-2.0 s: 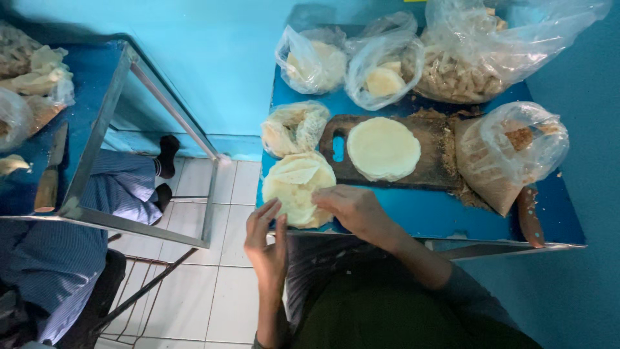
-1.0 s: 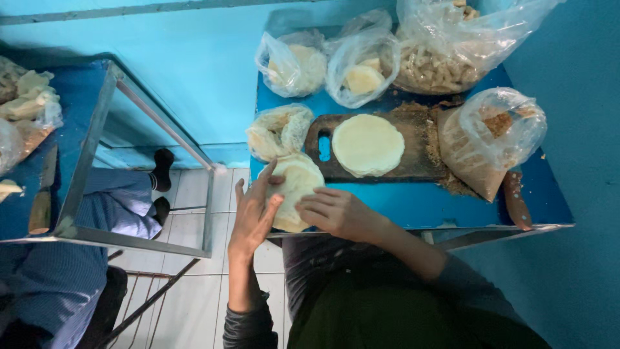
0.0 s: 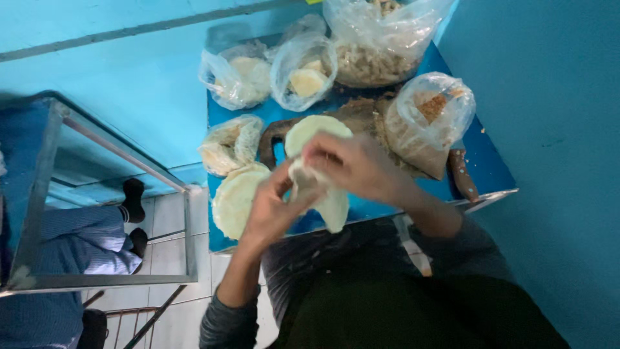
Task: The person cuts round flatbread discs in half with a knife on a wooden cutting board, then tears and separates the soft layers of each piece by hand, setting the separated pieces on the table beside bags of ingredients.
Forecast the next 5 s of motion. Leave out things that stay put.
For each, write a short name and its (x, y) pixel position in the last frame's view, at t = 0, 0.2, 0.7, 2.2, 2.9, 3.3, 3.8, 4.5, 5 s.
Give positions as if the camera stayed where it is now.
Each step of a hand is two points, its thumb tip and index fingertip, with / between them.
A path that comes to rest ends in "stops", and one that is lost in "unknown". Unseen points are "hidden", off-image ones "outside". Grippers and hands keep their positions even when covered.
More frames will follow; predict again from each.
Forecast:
thin round flatbread sheet: (323, 194) (323, 156) (323, 145) (316, 139) stops
left hand: (323, 196)/(315, 156) (305, 154)/(309, 154) (308, 122)/(299, 129) (318, 171)/(320, 169) (332, 190)/(327, 172) (337, 201)/(329, 174) (338, 200)/(329, 174) (279, 202)/(261, 189) (212, 252)/(206, 247)
right hand: (313, 163)/(311, 155) (329, 144)/(321, 131) (327, 124)/(327, 111) (342, 160)/(340, 155) (356, 131)/(356, 126) (342, 136)/(351, 130) (349, 126)/(354, 124) (309, 165)/(308, 158) (284, 208)/(280, 203)

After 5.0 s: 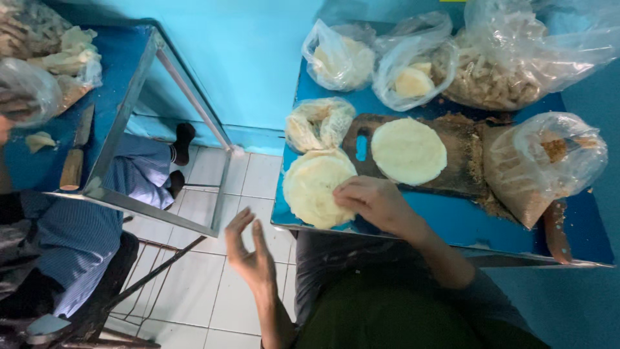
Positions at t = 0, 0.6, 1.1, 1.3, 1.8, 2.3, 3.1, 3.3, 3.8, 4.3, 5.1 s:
thin round flatbread sheet: (318, 186) (319, 183) (316, 184) (321, 188) (361, 185) (467, 184) (375, 219) (370, 216) (352, 190) (353, 182) (356, 187)
left hand: (256, 222)/(252, 216) (313, 224)/(309, 215) (306, 216)/(294, 203) (313, 213)/(307, 202) (301, 202)/(300, 194) (319, 194)/(295, 168) (295, 194)/(354, 173) (308, 201)/(343, 175) (287, 206)/(281, 198) (323, 214)/(320, 208) (316, 204)/(322, 201)
right hand: (339, 204)/(337, 197) (343, 185)/(343, 181) (327, 196)/(329, 192) (318, 228)/(327, 199) (385, 166)/(379, 168) (492, 165)/(489, 150) (381, 196)/(386, 178) (375, 182)/(375, 174) (350, 186)/(354, 177) (356, 198)/(352, 197) (383, 190)/(376, 192)

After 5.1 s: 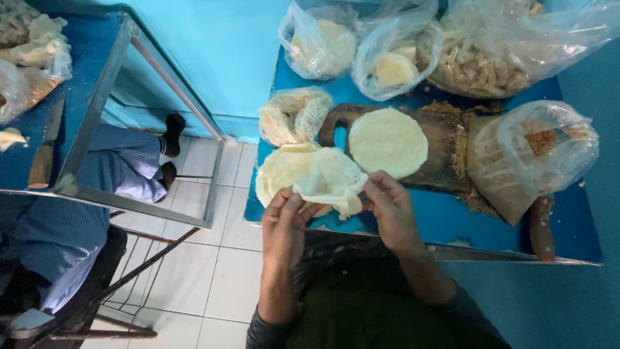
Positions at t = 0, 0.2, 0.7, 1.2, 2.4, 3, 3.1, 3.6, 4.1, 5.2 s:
thin round flatbread sheet: (330, 183) (326, 187) (331, 192) (314, 182) (381, 157) (383, 106) (385, 113) (377, 145) (384, 141) (377, 139)
left hand: (297, 198)/(303, 196) (299, 199)/(304, 200) (316, 198)/(306, 194) (259, 171)/(255, 177) (360, 152)/(353, 151) (361, 92)/(357, 88) (362, 105)/(363, 102) (357, 178)/(363, 168) (361, 127)/(361, 121) (352, 111)/(352, 106)
right hand: (368, 184)/(361, 186) (371, 179)/(356, 176) (347, 195)/(353, 163) (373, 187)/(371, 166) (404, 142)/(403, 135) (412, 91)/(415, 86) (414, 99)/(417, 94) (396, 181)/(396, 169) (416, 129)/(416, 123) (398, 114)/(401, 108)

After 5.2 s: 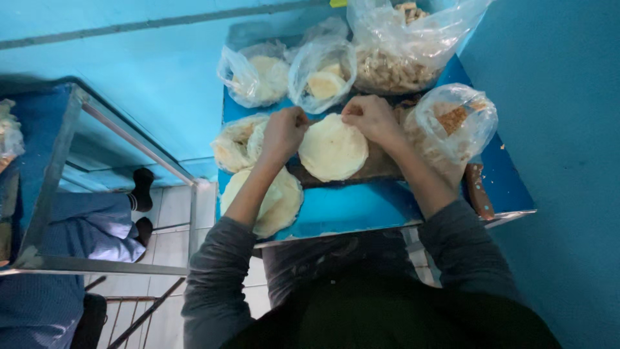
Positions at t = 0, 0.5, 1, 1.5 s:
thin round flatbread sheet: (333, 147) (337, 148) (283, 174) (261, 212)
left hand: (305, 127)/(304, 123) (311, 152)/(313, 136) (263, 172)/(259, 177) (231, 204)/(247, 193)
right hand: (345, 121)/(347, 116) (343, 125)/(343, 116) (301, 144)/(293, 139) (289, 180)/(274, 165)

